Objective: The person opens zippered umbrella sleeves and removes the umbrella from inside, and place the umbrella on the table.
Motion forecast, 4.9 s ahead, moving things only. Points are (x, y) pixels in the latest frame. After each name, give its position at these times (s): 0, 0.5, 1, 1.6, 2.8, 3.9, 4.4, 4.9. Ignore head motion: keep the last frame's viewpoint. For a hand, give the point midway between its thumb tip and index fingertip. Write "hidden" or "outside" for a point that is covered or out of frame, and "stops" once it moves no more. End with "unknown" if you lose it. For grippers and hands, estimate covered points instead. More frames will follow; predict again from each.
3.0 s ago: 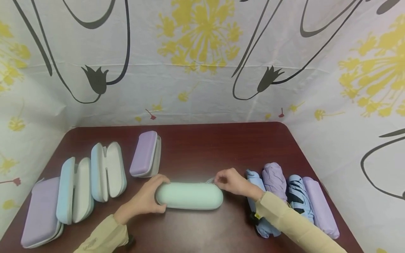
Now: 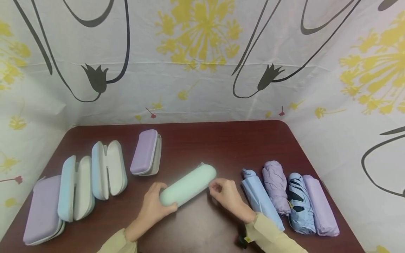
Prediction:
mint green zippered case: (188, 186) (188, 187) (187, 187) (191, 189) (191, 193) (195, 191) (198, 185) (200, 182)
left hand: (174, 196) (175, 199) (175, 200) (180, 191) (193, 172) (185, 175) stops
right hand: (214, 189) (205, 191) (200, 194) (208, 191) (209, 196) (224, 203) (230, 205) (230, 202)

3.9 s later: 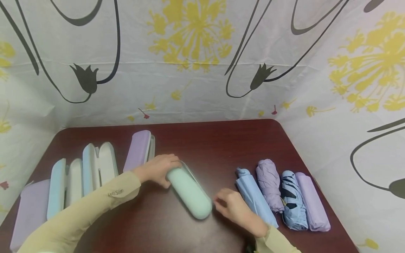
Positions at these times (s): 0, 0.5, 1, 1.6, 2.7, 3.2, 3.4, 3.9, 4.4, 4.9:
mint green zippered case: (189, 191) (193, 185) (194, 182) (194, 180) (191, 179) (191, 179) (191, 179) (191, 181) (191, 182) (194, 184)
left hand: (180, 176) (179, 176) (179, 178) (179, 182) (175, 183) (174, 183) (174, 183) (174, 184) (175, 177) (184, 165)
right hand: (219, 202) (225, 205) (225, 201) (220, 196) (206, 195) (195, 196) (193, 196) (197, 185) (213, 177) (210, 189)

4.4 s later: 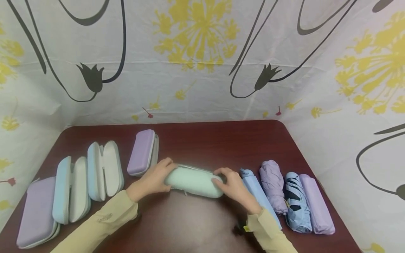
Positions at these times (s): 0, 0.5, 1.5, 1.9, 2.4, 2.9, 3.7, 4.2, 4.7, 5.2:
mint green zippered case: (194, 181) (197, 184) (194, 185) (194, 185) (193, 185) (192, 185) (192, 184) (193, 184) (188, 183) (174, 182)
mint green folded umbrella: hidden hidden hidden hidden (198, 185) (198, 186) (200, 185) (201, 185) (205, 178) (226, 186)
left hand: (178, 177) (188, 165) (194, 165) (193, 173) (188, 174) (184, 175) (186, 174) (188, 174) (182, 173) (168, 172)
right hand: (217, 177) (214, 189) (210, 184) (207, 185) (207, 179) (198, 171) (200, 174) (200, 171) (209, 165) (229, 173)

